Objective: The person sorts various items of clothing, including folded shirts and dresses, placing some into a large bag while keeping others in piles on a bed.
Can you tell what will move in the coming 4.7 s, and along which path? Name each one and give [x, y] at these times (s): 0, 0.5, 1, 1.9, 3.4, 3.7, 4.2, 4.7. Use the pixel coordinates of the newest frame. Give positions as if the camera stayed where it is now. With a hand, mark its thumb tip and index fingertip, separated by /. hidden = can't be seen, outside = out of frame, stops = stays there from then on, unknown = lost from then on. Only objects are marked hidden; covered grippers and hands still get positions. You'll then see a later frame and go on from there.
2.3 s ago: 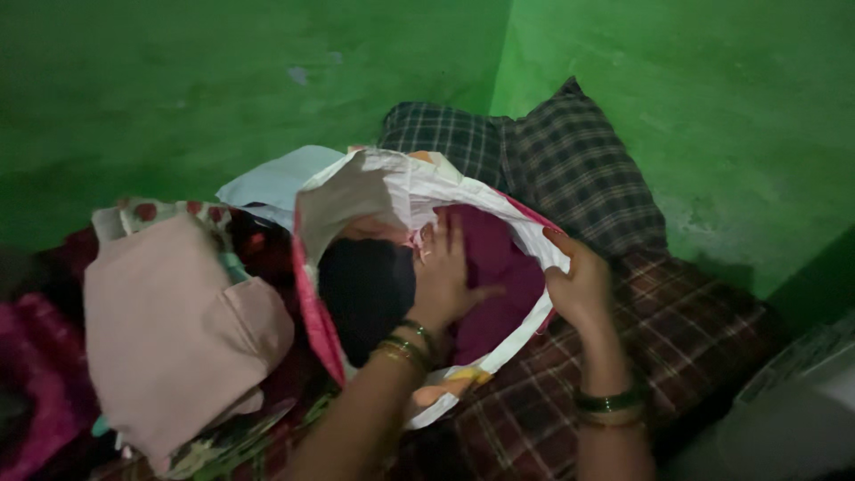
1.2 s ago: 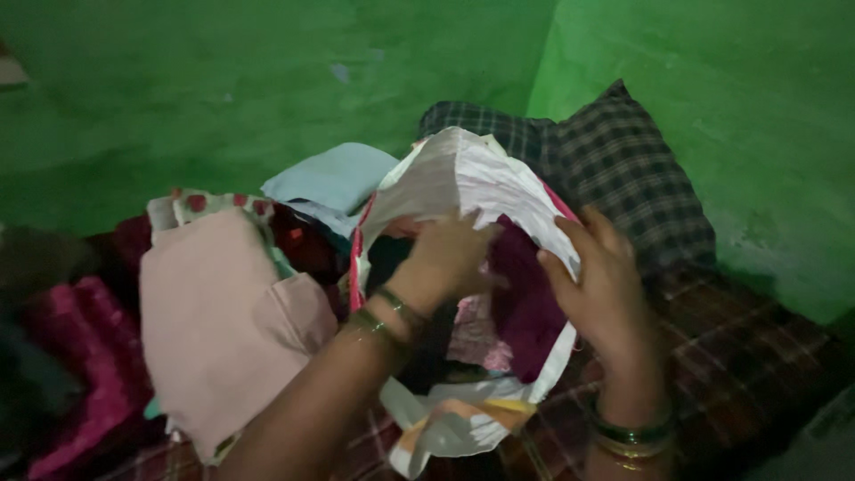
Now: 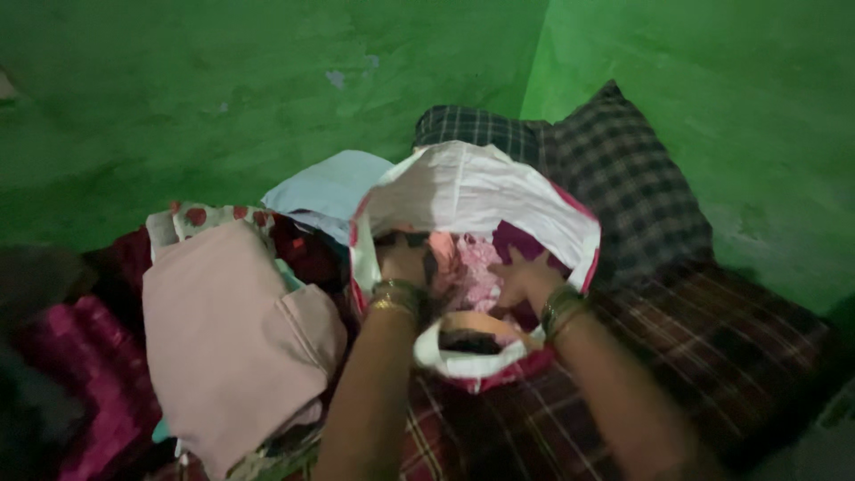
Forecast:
folded maroon garment: [529, 265] [529, 272] [504, 278] stops
folded black garment: [403, 259] [413, 265] [349, 328] [349, 328] hidden hidden hidden hidden
folded pale pink garment: [238, 341] [238, 341] [238, 341] [205, 335] [425, 269] [423, 280] [420, 275] [432, 263]
left hand: [434, 276]/[428, 244] [451, 297]/[443, 257] [213, 300]/[171, 261] [158, 345]/[147, 315] [360, 243]/[360, 193] [370, 237]/[371, 188] [391, 344]/[364, 352] [398, 296]/[392, 327]
right hand: [494, 322]/[489, 265] [488, 330]/[485, 267] [344, 259]/[361, 225] [208, 310]/[256, 251] [421, 242]/[450, 220] [386, 290]/[392, 227] [423, 329]/[412, 261] [426, 313]/[421, 283]

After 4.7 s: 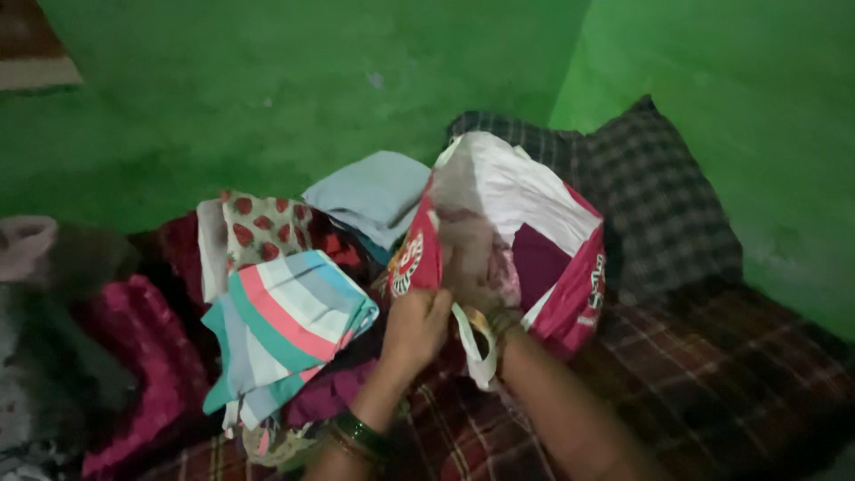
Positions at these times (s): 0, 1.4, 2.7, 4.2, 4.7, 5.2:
teal, white and coral striped garment: [287, 327] [291, 312] [271, 321] [538, 256] [521, 247] [521, 247]
left hand: [445, 286]/[435, 316] [268, 313]/[248, 317] [241, 335]/[231, 303] [511, 242]/[506, 189] [524, 307]/[520, 241] [517, 275]/[516, 241]
right hand: [461, 309]/[455, 280] [337, 283]/[348, 257] [290, 333]/[303, 260] [565, 250]/[561, 224] [525, 265]/[517, 237] [524, 266]/[518, 239]

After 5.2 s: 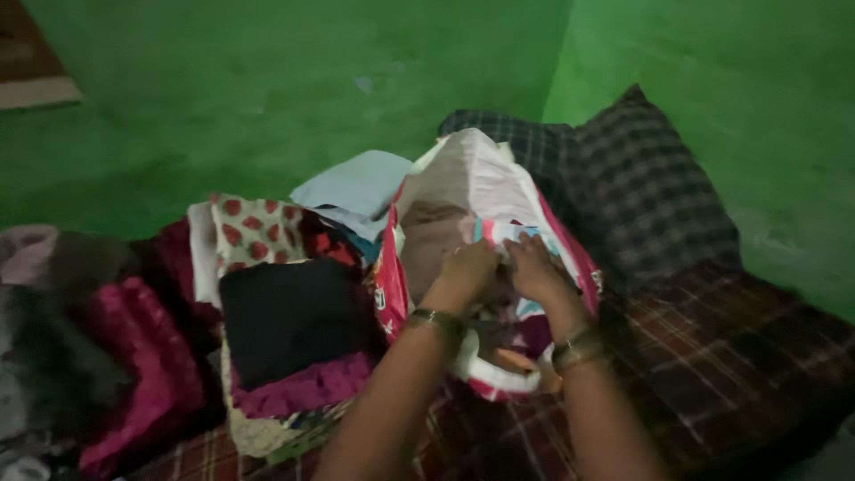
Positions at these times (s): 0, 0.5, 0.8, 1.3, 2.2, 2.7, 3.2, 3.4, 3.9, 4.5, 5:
teal, white and coral striped garment: [505, 247] [516, 267] stops
folded black garment: [294, 318] [285, 319] [293, 322] [264, 344] [327, 337] [518, 244] [441, 266] [441, 256] [440, 254] [423, 269] [423, 269]
magenta garment with dark print: [305, 387] [305, 387] [305, 387] [305, 387] [305, 387] [305, 387] [305, 387] [305, 387] [305, 387] [280, 343] [282, 332]
left hand: [501, 276]/[499, 242] [248, 320]/[205, 304] [253, 327]/[218, 324] [248, 355]/[227, 314] [226, 337]/[280, 328] [447, 214]/[444, 188] [413, 270]/[407, 215] [424, 266]/[423, 239] [431, 282]/[420, 246] [253, 333]/[216, 312] [253, 324]/[244, 320]
right hand: [511, 266]/[504, 239] [310, 292]/[321, 266] [324, 305]/[342, 272] [285, 356]/[289, 309] [362, 311]/[368, 274] [549, 254]/[579, 230] [466, 265]/[472, 241] [433, 298]/[432, 255] [420, 298]/[427, 253] [270, 352]/[284, 311] [289, 397]/[295, 311]

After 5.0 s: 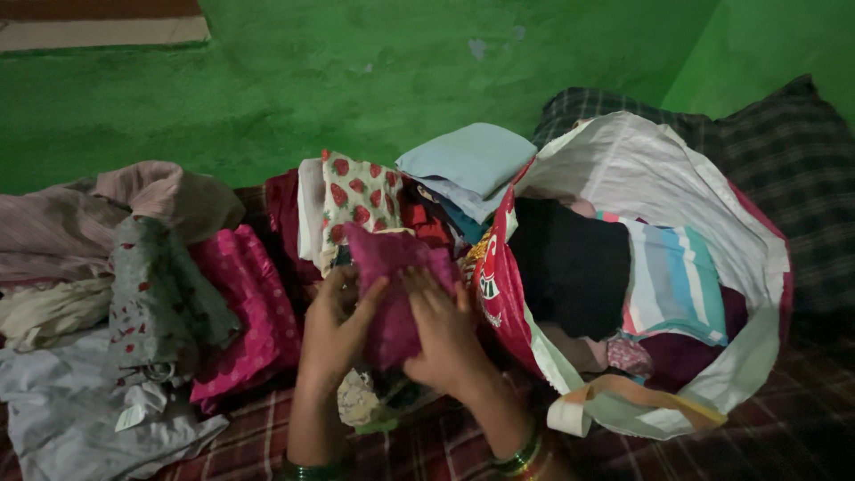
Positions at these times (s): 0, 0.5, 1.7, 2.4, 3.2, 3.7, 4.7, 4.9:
magenta garment with dark print: [398, 297] [492, 249] [617, 260] [655, 268] [668, 267] stops
navy and green zigzag patterned garment: hidden [362, 303] [362, 303] [362, 303] [385, 303] [385, 304] [414, 290] [424, 293]
left hand: [379, 284]/[365, 277] [470, 293]/[440, 231] [656, 279]/[654, 252] [651, 284]/[658, 254] [386, 286]/[371, 255] [397, 292]/[382, 260] [391, 280]/[360, 239] [426, 294]/[399, 240]
right hand: [396, 362]/[410, 277] [513, 275]/[497, 250] [702, 267]/[734, 254] [681, 259]/[676, 254] [430, 287]/[428, 259] [406, 302]/[426, 275] [448, 291]/[458, 234] [463, 302]/[468, 244]

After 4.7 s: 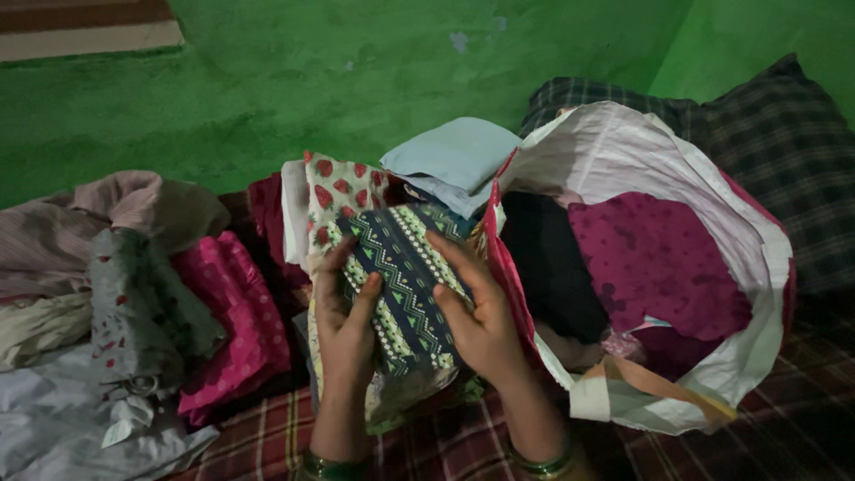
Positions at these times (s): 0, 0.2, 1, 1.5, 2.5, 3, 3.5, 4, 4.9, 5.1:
large red and white shopping bag: [639, 267] [639, 267] [639, 267] [639, 267] [639, 267] [639, 267] [628, 246] [628, 260] stops
navy and green zigzag patterned garment: [406, 287] [416, 291] [557, 217] [527, 213] [542, 218] [526, 216] [543, 226] [559, 235] stops
folded cream garment: [388, 289] [388, 289] [388, 289] [388, 289] [388, 289] [388, 289] [388, 289] [388, 289] [367, 283] [362, 278]
left hand: [377, 279]/[344, 238] [414, 292]/[384, 238] [558, 223]/[549, 173] [557, 230]/[541, 193] [589, 264]/[553, 203] [584, 268]/[574, 239] [593, 275]/[600, 244] [608, 281]/[613, 230] [366, 292]/[308, 276] [363, 295]/[316, 276]
right hand: [436, 288]/[444, 228] [451, 299]/[454, 239] [585, 224]/[583, 185] [551, 197]/[548, 202] [600, 234]/[614, 209] [642, 337]/[635, 303] [634, 336]/[628, 330] [656, 310]/[662, 241] [396, 285]/[421, 257] [392, 287]/[402, 260]

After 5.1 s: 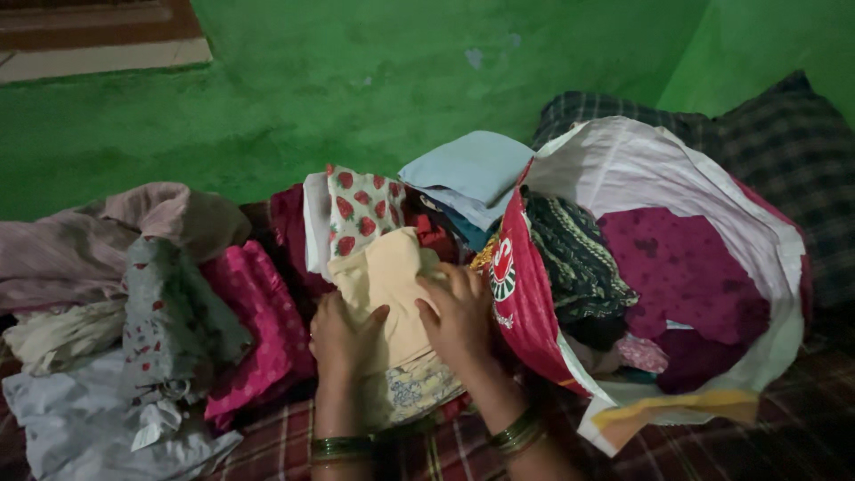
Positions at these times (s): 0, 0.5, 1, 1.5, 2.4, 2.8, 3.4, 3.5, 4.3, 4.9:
large red and white shopping bag: [649, 278] [649, 278] [649, 278] [559, 291] [619, 268] [639, 266] [647, 276] stops
folded cream garment: [387, 297] [395, 301] [399, 287] [777, 204] [637, 309] [631, 315] [649, 340] stops
yellow floral garment: [412, 387] [412, 387] [412, 387] [412, 387] [412, 387] [412, 387] [412, 387] [412, 387] [390, 321] [399, 335]
left hand: [386, 313]/[340, 293] [392, 325]/[357, 292] [379, 298]/[363, 271] [534, 300]/[518, 258] [528, 272]/[509, 211] [531, 275]/[521, 205] [504, 238]/[484, 194] [467, 230]/[445, 193] [357, 309]/[338, 296] [391, 323]/[363, 303]
right hand: [416, 306]/[426, 279] [415, 311]/[422, 290] [424, 304]/[417, 280] [764, 258]/[805, 220] [615, 344]/[614, 335] [619, 334]/[610, 273] [618, 335]/[611, 287] [589, 304]/[593, 253] [376, 354]/[377, 328] [418, 321]/[420, 279]

